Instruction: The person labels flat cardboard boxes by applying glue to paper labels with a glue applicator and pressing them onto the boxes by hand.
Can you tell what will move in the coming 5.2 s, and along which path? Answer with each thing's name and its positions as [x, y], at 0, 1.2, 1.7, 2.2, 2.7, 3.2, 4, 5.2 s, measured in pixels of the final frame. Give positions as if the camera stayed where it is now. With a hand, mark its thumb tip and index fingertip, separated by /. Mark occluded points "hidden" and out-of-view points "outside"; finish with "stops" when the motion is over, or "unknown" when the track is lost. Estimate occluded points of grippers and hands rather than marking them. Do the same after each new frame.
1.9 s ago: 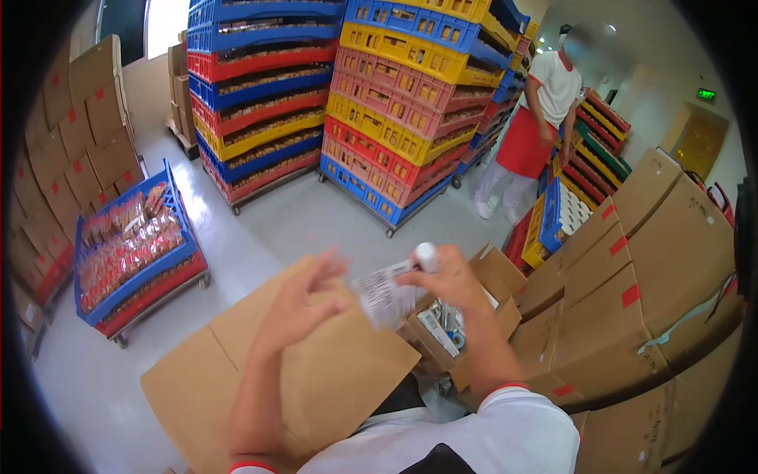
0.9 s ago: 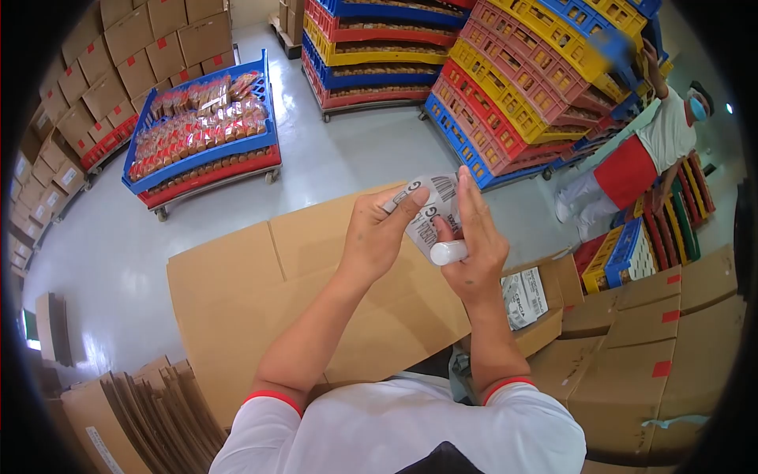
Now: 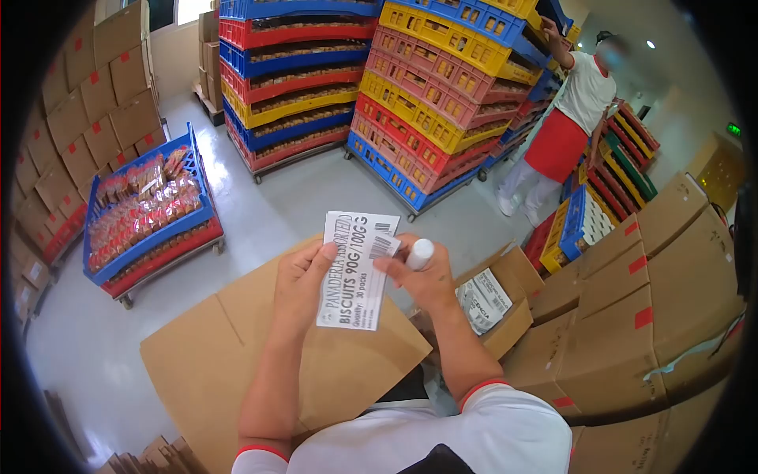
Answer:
translucent glue applicator pen: [419, 255] [417, 253] [488, 309] [490, 260] [377, 313] [330, 286] [327, 286] [314, 328]
white printed biscuit label: [352, 273] [354, 279] [473, 330] [463, 261] [326, 324] [333, 325] [327, 328] [332, 324]
stack of white printed labels: [367, 263] [360, 263] [459, 322] [459, 305] stops
left hand: [331, 244]/[348, 245] [327, 245]/[336, 248] [263, 260]/[251, 280] [271, 270]/[261, 287] [298, 355]/[303, 335] [304, 359]/[310, 342] [361, 374]/[340, 338] [364, 375]/[343, 345]
right hand: [374, 261]/[375, 254] [372, 267]/[375, 250] [472, 318]/[476, 314] [466, 265]/[468, 256] [350, 314]/[348, 300] [337, 274]/[321, 278] [322, 281]/[320, 279] [307, 339]/[306, 332]

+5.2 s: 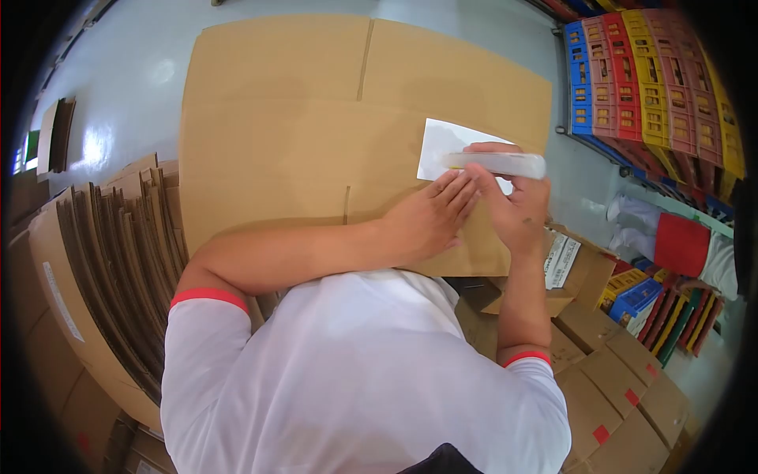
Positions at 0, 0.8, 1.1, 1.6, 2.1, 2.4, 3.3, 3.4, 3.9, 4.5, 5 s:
translucent glue applicator pen: [494, 164] [472, 123] [502, 134] [497, 120] [567, 157] [563, 159] [591, 177] [563, 178] [485, 168] [572, 208] [572, 224]
left hand: [459, 242]/[471, 194] [466, 238]/[472, 195] [462, 237]/[474, 193] [470, 226]/[481, 181] [473, 223]/[492, 177] [474, 218]/[492, 176] [445, 144]/[456, 135] [445, 146]/[455, 135] [437, 148]/[451, 139] [445, 155]/[460, 144] [469, 190]/[489, 156]
right hand: [472, 165]/[477, 156] [449, 125]/[454, 119] [472, 140]/[477, 132] [481, 119]/[485, 113] [563, 150]/[562, 147] [554, 153]/[556, 151] [587, 170]/[588, 160] [549, 169]/[553, 159] [458, 169]/[464, 164] [565, 195]/[564, 196] [559, 207]/[564, 203]

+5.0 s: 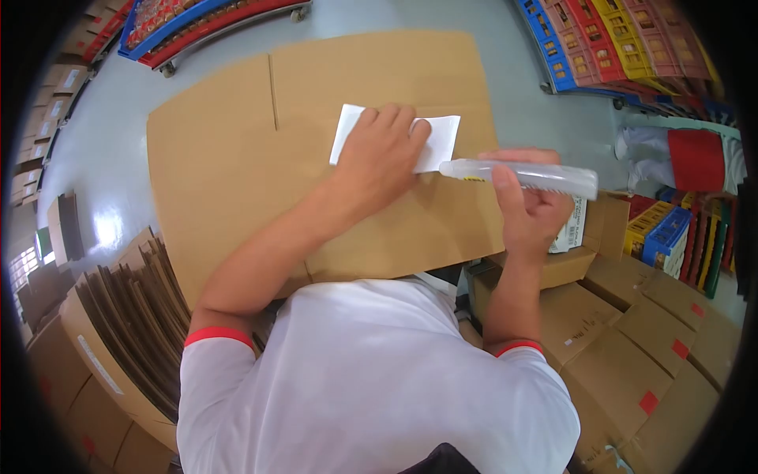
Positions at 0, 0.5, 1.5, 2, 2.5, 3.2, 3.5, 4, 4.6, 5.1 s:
translucent glue applicator pen: [518, 177] [451, 121] [477, 130] [473, 131] [451, 130] [469, 119] [401, 168] [502, 153] [511, 155] [505, 137]
white printed biscuit label: [394, 140] [312, 54] [408, 144] [407, 145] [400, 146] stops
left hand: [408, 177]/[414, 135] [293, 52]/[276, 28] [353, 156]/[338, 152] [356, 158]/[343, 142] [349, 168]/[353, 125] [330, 148]/[336, 113] [335, 191]/[347, 151] [427, 163]/[424, 103] [322, 212]/[306, 155] [159, 204]/[151, 203]
right hand: [492, 163]/[497, 156] [425, 96]/[422, 96] [464, 138]/[471, 138] [460, 138]/[470, 136] [454, 136]/[462, 118] [468, 127]/[476, 119] [398, 173]/[402, 154] [511, 137]/[509, 129] [523, 133]/[508, 121] [494, 144]/[501, 141]

